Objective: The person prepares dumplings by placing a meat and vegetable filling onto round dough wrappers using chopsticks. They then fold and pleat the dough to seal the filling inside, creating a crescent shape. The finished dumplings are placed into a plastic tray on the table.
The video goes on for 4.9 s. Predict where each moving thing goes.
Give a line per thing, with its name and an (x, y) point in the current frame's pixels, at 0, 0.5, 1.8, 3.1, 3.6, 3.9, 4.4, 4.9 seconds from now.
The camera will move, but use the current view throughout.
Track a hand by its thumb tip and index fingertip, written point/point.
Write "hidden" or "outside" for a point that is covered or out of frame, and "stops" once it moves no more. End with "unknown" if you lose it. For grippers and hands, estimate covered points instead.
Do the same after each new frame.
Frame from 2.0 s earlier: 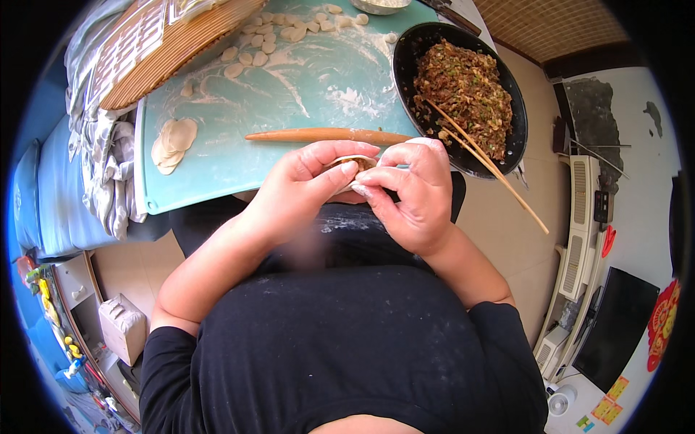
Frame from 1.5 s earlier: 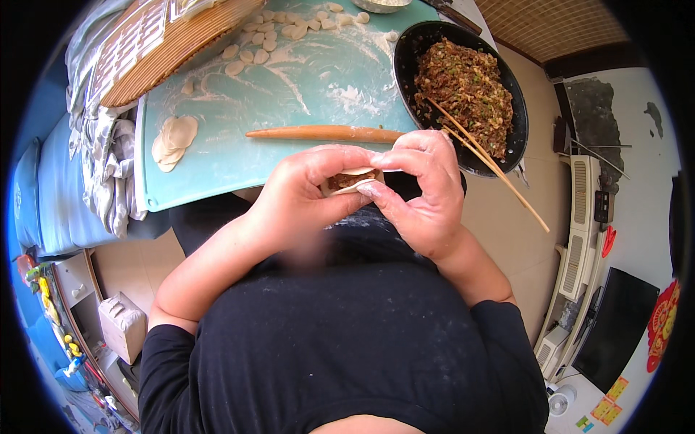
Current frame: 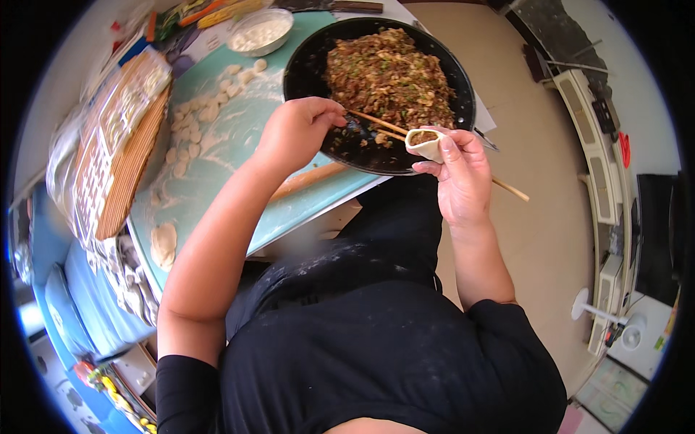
filled dumpling: (426, 143) (397, 140) (265, 222) (267, 235) (268, 235) (261, 231) (264, 236) (267, 240)
left hand: (335, 119)/(341, 113) (338, 122)/(346, 74) (267, 245)/(259, 198) (276, 258)/(265, 209) (282, 254)/(266, 212) (278, 245)/(259, 208) (281, 249)/(265, 213) (284, 251)/(272, 213)
right hand: (449, 140)/(444, 135) (418, 136)/(414, 129) (297, 223)/(289, 188) (300, 233)/(290, 216) (296, 225)/(293, 218) (288, 237)/(284, 223) (293, 233)/(287, 224) (293, 233)/(285, 222)

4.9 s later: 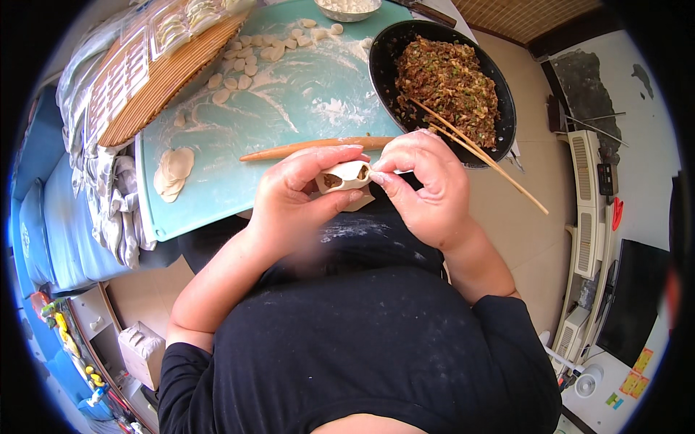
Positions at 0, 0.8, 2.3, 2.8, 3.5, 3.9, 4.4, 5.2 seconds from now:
filled dumpling: (343, 177) (346, 182) (347, 189) (353, 180) (352, 183) (345, 187) (347, 181) (354, 191)
left hand: (352, 195)/(358, 152) (362, 202)/(364, 158) (352, 199)/(359, 146) (368, 202)/(371, 170) (365, 197)/(367, 171) (364, 200)/(368, 176) (359, 196)/(367, 177) (347, 187)/(364, 178)
right hand: (376, 177)/(379, 162) (374, 182)/(373, 166) (366, 191)/(361, 174) (375, 179)/(369, 167) (367, 178)/(365, 169) (362, 188)/(348, 172) (357, 181)/(345, 171) (359, 162)/(352, 153)

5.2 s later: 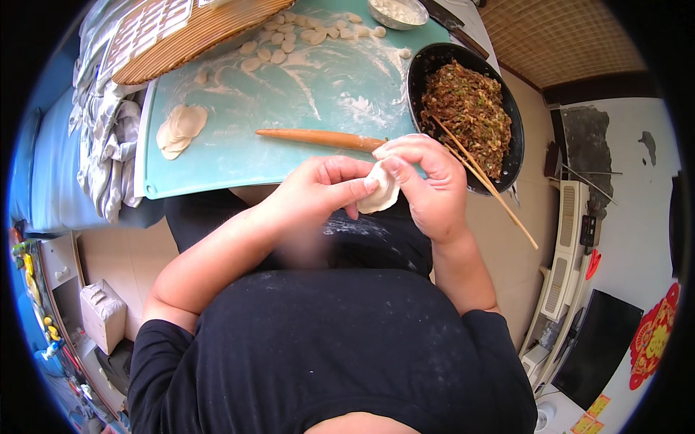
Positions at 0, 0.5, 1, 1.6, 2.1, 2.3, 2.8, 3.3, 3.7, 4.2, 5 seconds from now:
filled dumpling: (378, 189) (370, 183) (369, 183) (369, 172) (362, 159) (362, 163) (348, 149) (277, 29) outside outside hidden
left hand: (374, 183)/(387, 179) (364, 173)/(380, 170) (363, 173)/(380, 170) (357, 165)/(374, 155) (356, 163)/(361, 142) (358, 165)/(358, 144) (352, 158)/(352, 136) (288, 34)/(287, 17) outside outside (186, 116)/(184, 111)
right hand: (391, 162)/(386, 152) (398, 152)/(394, 158) (390, 165)/(399, 183) (391, 169)/(392, 185) (377, 170)/(383, 179) (379, 167)/(384, 173) (377, 167)/(380, 172) (400, 143)/(385, 152) (385, 156)/(382, 164) (386, 155)/(384, 162) (436, 189)/(428, 197)

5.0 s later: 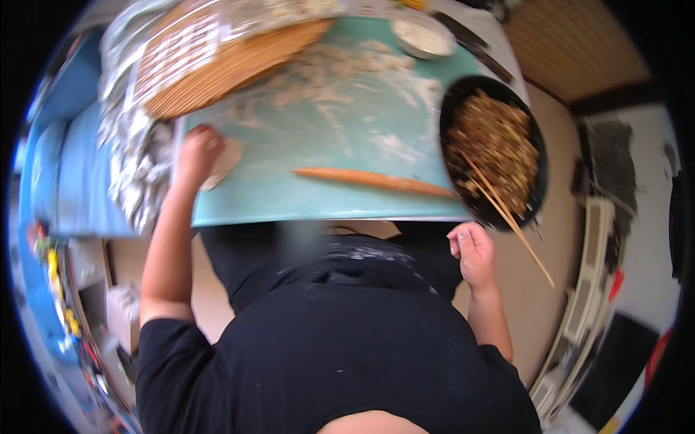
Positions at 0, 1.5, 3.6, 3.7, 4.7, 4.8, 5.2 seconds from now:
round dough wrapper: (225, 156) (401, 168) (427, 162) (426, 161) (424, 187) (424, 184) (418, 179)
pair of wooden chopsticks: (505, 214) (529, 161) (471, 248) (468, 247) (508, 198) (510, 202) (511, 214)
left hand: (219, 146)/(218, 141) (401, 158)/(409, 154) (404, 136)/(442, 151) (402, 136)/(440, 151) (399, 150)/(440, 172) (399, 148)/(440, 170) (391, 143)/(434, 163)
right hand: (460, 230)/(452, 237) (525, 143)/(520, 139) (465, 255)/(470, 242) (459, 258)/(466, 244) (558, 187)/(542, 188) (562, 190)/(544, 192) (563, 210)/(544, 207)

